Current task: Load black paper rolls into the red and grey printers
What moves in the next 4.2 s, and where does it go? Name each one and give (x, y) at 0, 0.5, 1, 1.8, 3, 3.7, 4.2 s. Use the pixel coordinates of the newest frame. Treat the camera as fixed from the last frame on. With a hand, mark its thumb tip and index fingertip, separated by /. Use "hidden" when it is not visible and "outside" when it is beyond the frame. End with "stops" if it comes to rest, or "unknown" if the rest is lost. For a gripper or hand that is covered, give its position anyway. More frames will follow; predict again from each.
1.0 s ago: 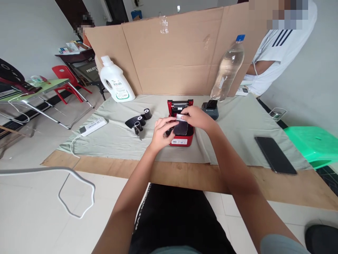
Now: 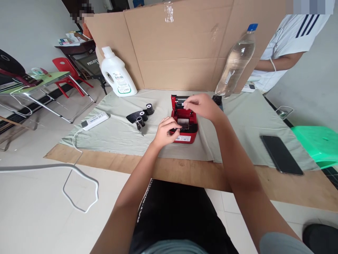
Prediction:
red printer with black lid: (184, 126) (184, 126) (183, 125) (183, 124) (183, 98) stops
small grey printer: (218, 103) (218, 103) (218, 103) (218, 103) (212, 103) (185, 127) (185, 131)
left hand: (180, 130)/(182, 130) (181, 130)/(182, 131) (174, 119)/(170, 114) (181, 129)/(181, 126) (180, 108)/(171, 97) (177, 125)/(181, 118) (178, 128)/(183, 123)
right hand: (184, 105)/(182, 109) (189, 118)/(187, 120) (188, 118)/(189, 118) (184, 141)/(192, 119) (206, 106)/(218, 97) (179, 134)/(195, 126) (179, 139)/(195, 130)

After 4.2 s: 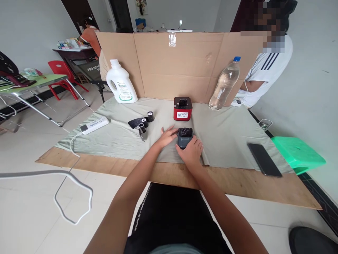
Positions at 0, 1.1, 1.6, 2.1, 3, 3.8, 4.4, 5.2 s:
black paper roll: hidden hidden hidden hidden (183, 127) (179, 123) (177, 121) (174, 123)
left hand: (177, 135)/(181, 130) (176, 133)/(180, 127) (179, 133)/(180, 126) (179, 138)/(184, 139) (178, 131)/(181, 133) (178, 128)/(175, 121) (175, 124)/(174, 119) (179, 132)/(173, 118)

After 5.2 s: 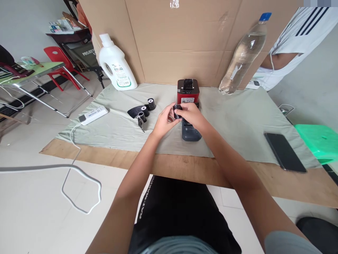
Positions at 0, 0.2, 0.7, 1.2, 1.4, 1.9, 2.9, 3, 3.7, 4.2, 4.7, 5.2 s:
black paper roll: (178, 111) (175, 111) (175, 109) (161, 99) (156, 106) (157, 107) stops
black paper roll: (144, 111) (144, 111) (144, 111) (144, 111) (144, 111) (143, 111) (189, 112) (188, 115) (192, 120) (190, 120) stops
left hand: (183, 121)/(177, 104) (180, 118)/(174, 105) (176, 117)/(171, 104) (177, 122)/(173, 116) (177, 123)/(173, 115) (178, 124)/(176, 115) (184, 119)/(185, 109) (185, 121)/(186, 111) (187, 126)/(190, 122) (185, 128)/(188, 128) (188, 131)/(190, 131) (190, 131)/(191, 132)
right hand: (174, 112)/(174, 113) (174, 112)/(175, 115) (176, 113)/(176, 112) (159, 101)/(158, 95) (156, 107)/(154, 105) (146, 108)/(142, 109) (186, 115)/(188, 117) (186, 116)/(188, 119) (195, 121)/(194, 119) (194, 120)/(193, 117) (193, 122)/(192, 120) (190, 118)/(186, 118)

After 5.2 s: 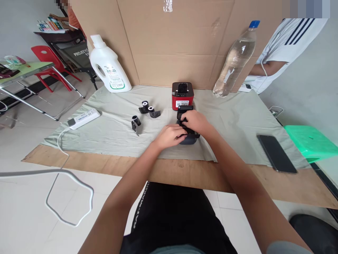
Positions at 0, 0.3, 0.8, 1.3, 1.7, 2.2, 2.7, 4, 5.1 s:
red printer with black lid: (183, 95) (183, 95) (183, 95) (183, 95) (183, 95) (183, 95) (183, 95) (183, 124) (183, 124)
small grey printer: (188, 133) (188, 130) (188, 132) (187, 132) (186, 132) (208, 108) (205, 101) (209, 99) (209, 99)
left hand: (185, 134)/(186, 135) (185, 136)/(186, 137) (185, 137)/(182, 139) (185, 143)/(183, 141) (190, 144)/(186, 139) (199, 155)/(205, 141) (199, 159)/(205, 144) (169, 136)/(170, 122) (176, 137)/(173, 118)
right hand: (185, 120)/(181, 121) (189, 111)/(185, 107) (191, 126)/(188, 126) (186, 128)/(186, 122) (177, 132)/(185, 123) (198, 107)/(212, 92) (199, 100)/(210, 94) (183, 138)/(194, 118) (187, 136)/(192, 119)

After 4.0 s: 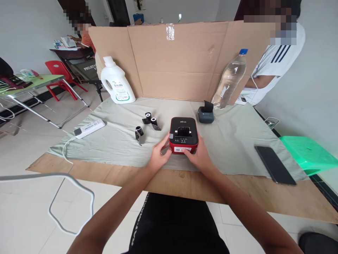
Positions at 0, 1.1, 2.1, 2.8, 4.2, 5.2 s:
black paper roll: hidden hidden (183, 123) hidden (166, 125) (130, 125)
left hand: (171, 147)/(172, 133) (178, 148)/(175, 130) (178, 139)/(180, 129) (177, 149)/(181, 148) (164, 130)/(160, 122) (129, 126)/(130, 120)
right hand: (184, 148)/(194, 130) (187, 147)/(193, 131) (191, 110)/(189, 106) unknown

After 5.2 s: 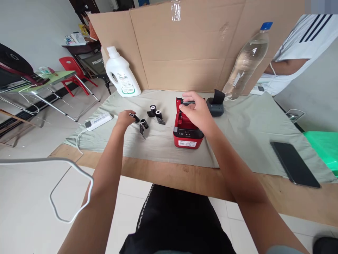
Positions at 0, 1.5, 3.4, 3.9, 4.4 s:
red printer with black lid: (188, 128) (189, 129) (189, 128) (189, 105) (188, 98)
black paper roll: (144, 125) (185, 123) hidden hidden hidden
left hand: (134, 120)/(135, 113) (181, 125)/(183, 122) (176, 125)/(176, 115) (180, 104)/(183, 99) (180, 94)/(180, 92)
right hand: (181, 106)/(180, 97) (188, 124)/(187, 125) (195, 126)/(195, 121) (190, 117)/(197, 98) (192, 104)/(197, 93)

